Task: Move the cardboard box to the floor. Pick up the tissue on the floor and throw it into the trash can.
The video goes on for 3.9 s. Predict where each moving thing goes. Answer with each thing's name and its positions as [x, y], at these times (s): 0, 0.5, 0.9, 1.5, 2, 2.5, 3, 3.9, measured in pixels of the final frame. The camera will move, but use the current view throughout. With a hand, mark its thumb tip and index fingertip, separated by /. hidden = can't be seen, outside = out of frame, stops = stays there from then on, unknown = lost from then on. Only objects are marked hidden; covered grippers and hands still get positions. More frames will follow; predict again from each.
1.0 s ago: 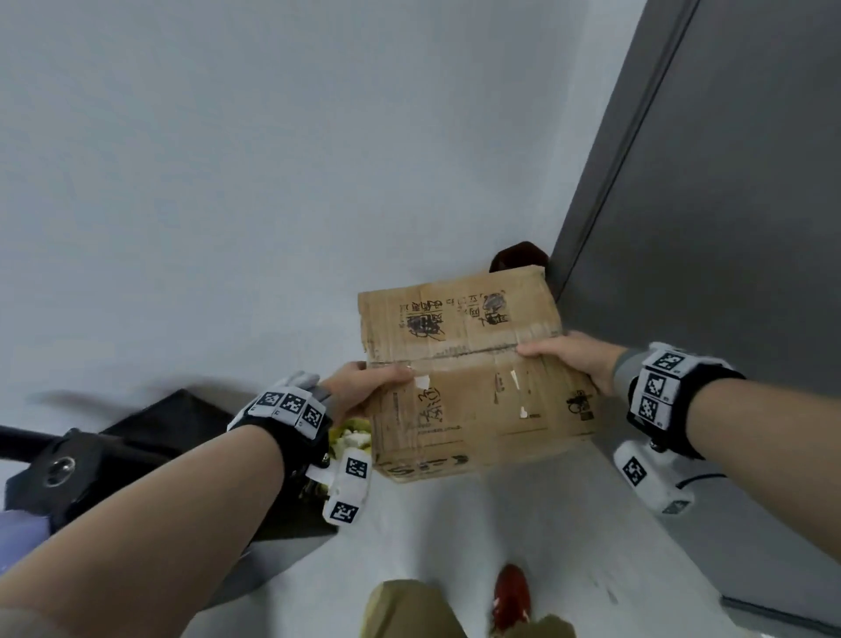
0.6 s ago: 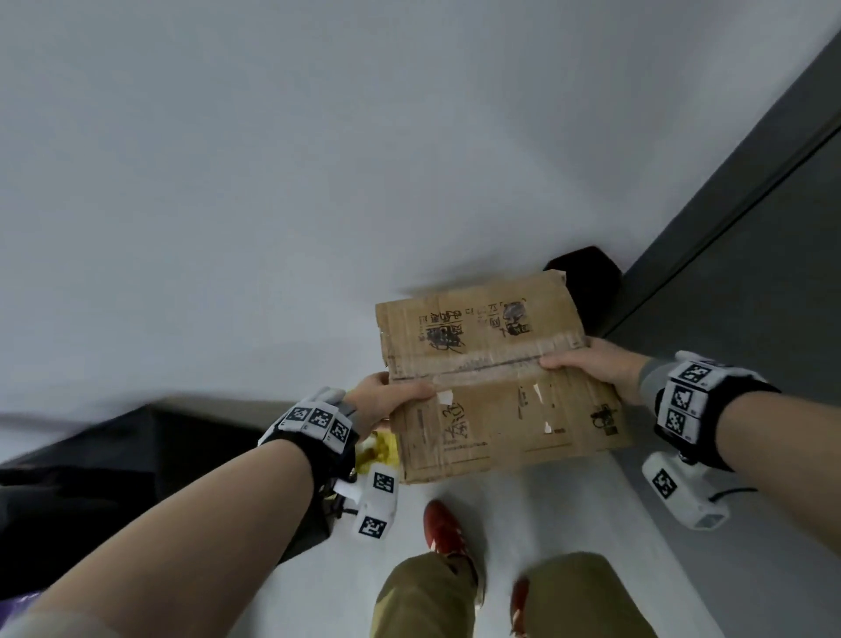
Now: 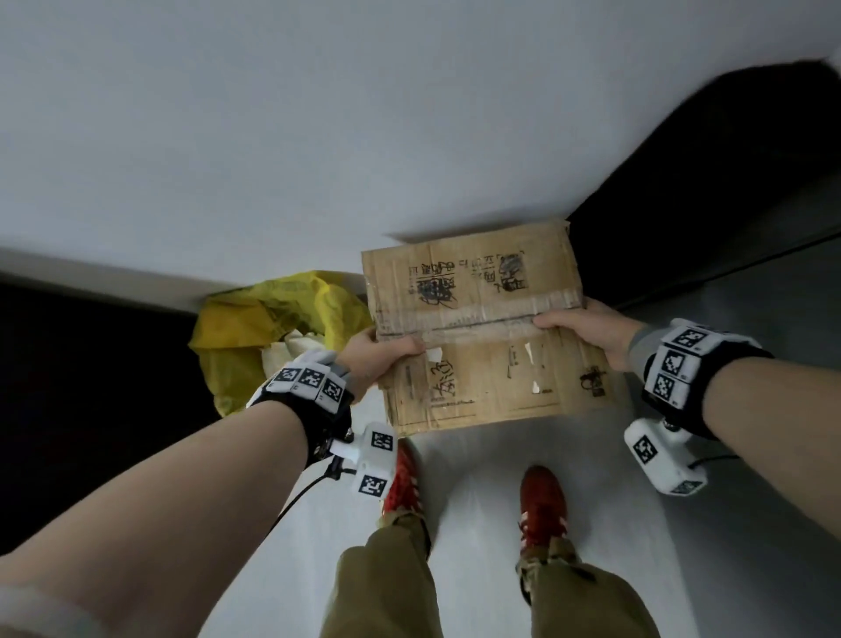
brown cardboard box: [484, 326] [474, 334] [467, 320] [459, 321] [459, 321] hidden hidden hidden
left hand: [428, 346]/[410, 337] [441, 348]/[423, 339] [433, 335]/[417, 331] [431, 334]/[402, 346] [216, 505]/[227, 511] outside outside outside
right hand: [530, 324]/[536, 309] [504, 336]/[511, 322] [495, 317]/[503, 300] [501, 333]/[521, 315] [329, 424]/[339, 443] outside outside outside

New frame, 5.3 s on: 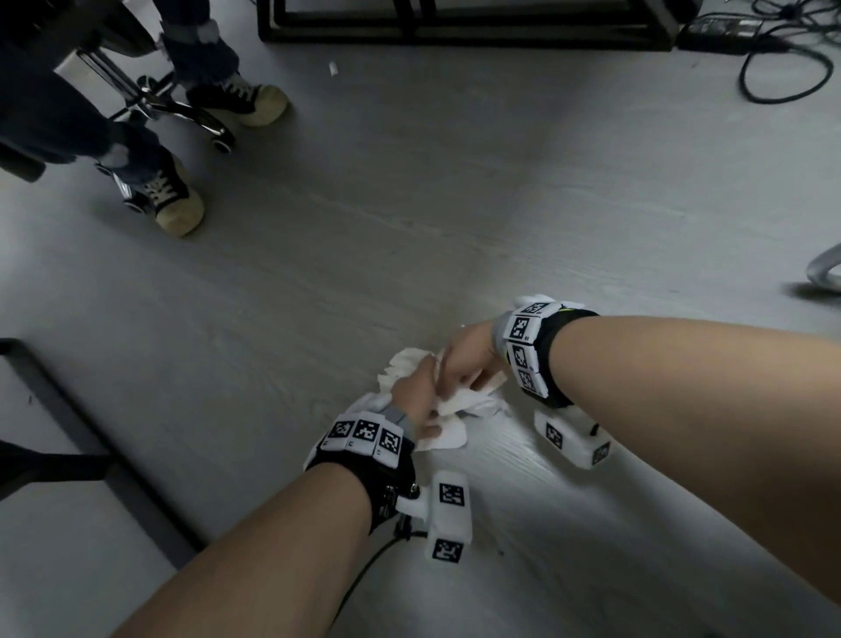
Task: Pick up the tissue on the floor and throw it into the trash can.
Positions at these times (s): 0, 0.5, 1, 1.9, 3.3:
white tissue: [440, 399] [424, 354] [530, 278] hidden hidden
left hand: [437, 360]/[442, 375] [406, 343]/[401, 333] [536, 232]/[562, 273] unknown

